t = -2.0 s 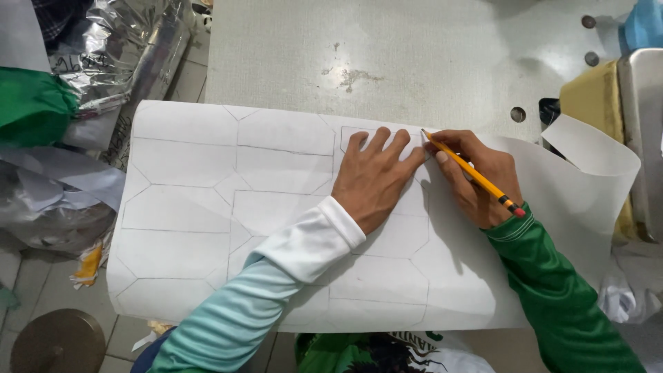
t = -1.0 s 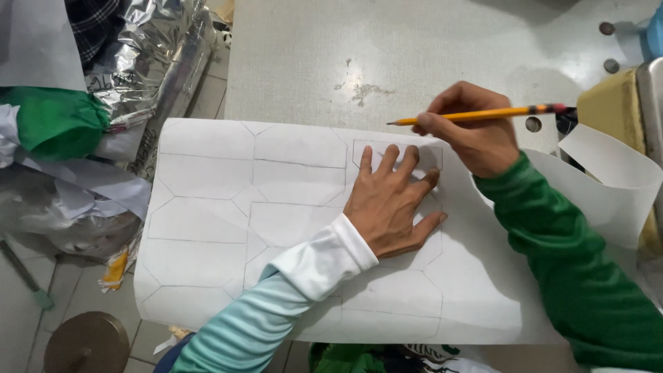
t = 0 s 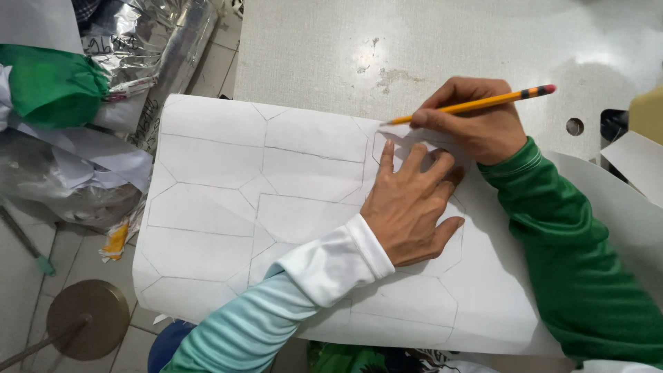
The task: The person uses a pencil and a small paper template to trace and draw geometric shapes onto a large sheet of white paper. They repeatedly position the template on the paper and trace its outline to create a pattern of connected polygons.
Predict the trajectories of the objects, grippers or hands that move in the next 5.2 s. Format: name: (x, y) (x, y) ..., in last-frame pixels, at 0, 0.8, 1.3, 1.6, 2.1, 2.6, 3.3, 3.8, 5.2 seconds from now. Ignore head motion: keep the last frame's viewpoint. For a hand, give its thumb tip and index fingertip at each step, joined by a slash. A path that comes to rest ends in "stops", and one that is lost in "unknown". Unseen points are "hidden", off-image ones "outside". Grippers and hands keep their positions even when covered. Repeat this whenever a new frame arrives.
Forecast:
yellow pencil with red eraser: (468, 106) (493, 175) (501, 171) (504, 170) (502, 171) (499, 171) stops
left hand: (463, 221)/(455, 170) (445, 191)/(473, 161) (385, 156)/(407, 152) (383, 156)/(404, 146) (380, 154)/(404, 138) (382, 155)/(405, 138) (401, 160)/(427, 174) (443, 178)/(449, 171) (470, 222)/(457, 164)
right hand: (412, 116)/(422, 113) (469, 156)/(466, 157) (468, 156)/(465, 150) (466, 159)/(468, 146) (470, 153)/(467, 148) (473, 152)/(468, 145) (468, 152)/(467, 148) (465, 155)/(466, 149) (472, 159)/(464, 151)

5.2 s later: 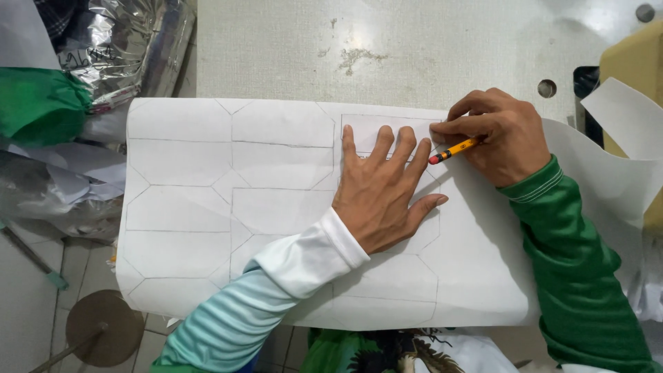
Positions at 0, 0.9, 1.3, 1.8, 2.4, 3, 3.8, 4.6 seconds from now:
yellow pencil with red eraser: (465, 145) (451, 84) (423, 94) (420, 93) (492, 98) (532, 102) (543, 99) (546, 135)
left hand: (442, 197)/(422, 140) (443, 202)/(417, 144) (444, 203)/(413, 149) (444, 203)/(416, 152) (442, 202)/(415, 139) (443, 201)/(415, 146) (443, 203)/(415, 144) (396, 177)/(419, 143)
right hand: (443, 134)/(433, 126) (411, 86)/(405, 83) (389, 96)/(386, 93) (382, 96)/(379, 94) (446, 106)/(444, 97) (474, 106)/(478, 101) (481, 102)/(488, 102) (485, 123)/(491, 133)

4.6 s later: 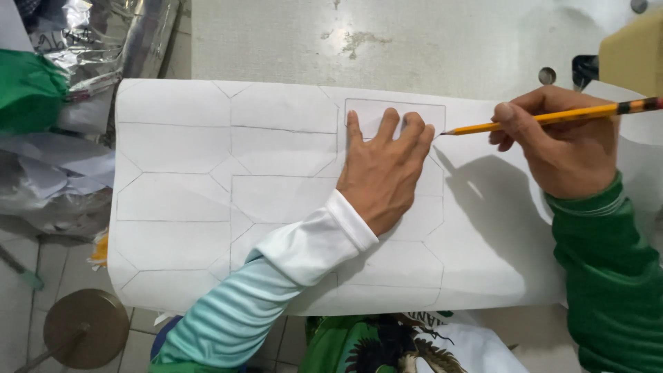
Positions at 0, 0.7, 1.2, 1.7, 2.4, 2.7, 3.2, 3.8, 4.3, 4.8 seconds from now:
yellow pencil with red eraser: (554, 118) (527, 125) (536, 118) (552, 112) (529, 124) (579, 102) (474, 117) (428, 108) (392, 117) (362, 131)
left hand: (400, 164)/(424, 128) (399, 164)/(426, 127) (400, 162)/(426, 125) (399, 163)/(427, 125) (402, 165)/(428, 127) (397, 165)/(423, 130) (399, 159)/(423, 135) (361, 125)/(368, 121) (355, 121)/(402, 104) (348, 122)/(369, 127)
right hand: (494, 106)/(497, 118) (474, 118)/(485, 130) (482, 112)/(491, 120) (493, 101)/(503, 112) (474, 116)/(483, 128) (560, 80)/(545, 73) (453, 110)/(435, 93) (405, 132)/(399, 114) (402, 133)/(401, 126) (400, 133)/(385, 124)

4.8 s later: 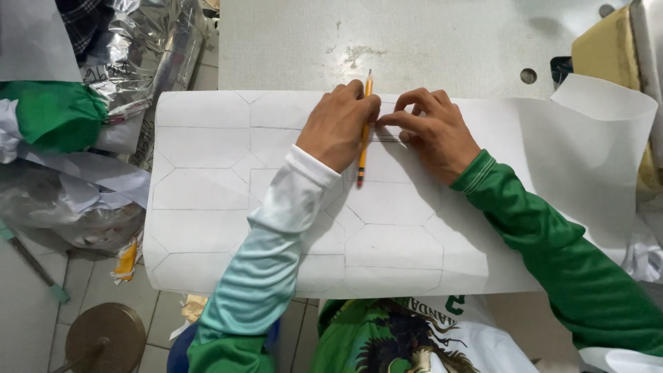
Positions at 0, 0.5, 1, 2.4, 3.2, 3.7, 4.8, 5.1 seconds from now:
yellow pencil with red eraser: (366, 130) (344, 118) (325, 88) (318, 90) (308, 102) (322, 110) (319, 107) (310, 102)
left hand: (353, 122)/(371, 125) (348, 114)/(352, 106) (305, 66)/(331, 68) (332, 98)/(335, 103) (331, 110)/(325, 121) (349, 124)/(352, 135) (346, 125)/(351, 135) (340, 118)/(343, 128)
right hand: (400, 130)/(386, 122) (404, 130)/(372, 128) (420, 133)/(363, 126) (414, 129)/(363, 118) stops

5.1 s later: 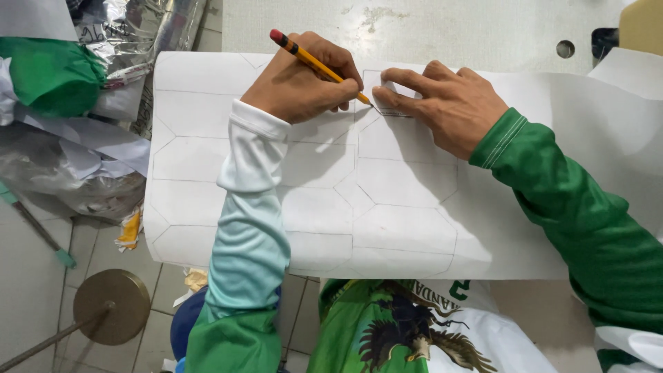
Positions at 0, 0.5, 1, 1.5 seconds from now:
yellow pencil with red eraser: (321, 68) (308, 59) (316, 64) (317, 64)
left hand: (353, 88)/(356, 100) (341, 78)/(346, 90) (347, 84)/(350, 95) (348, 83)/(353, 94)

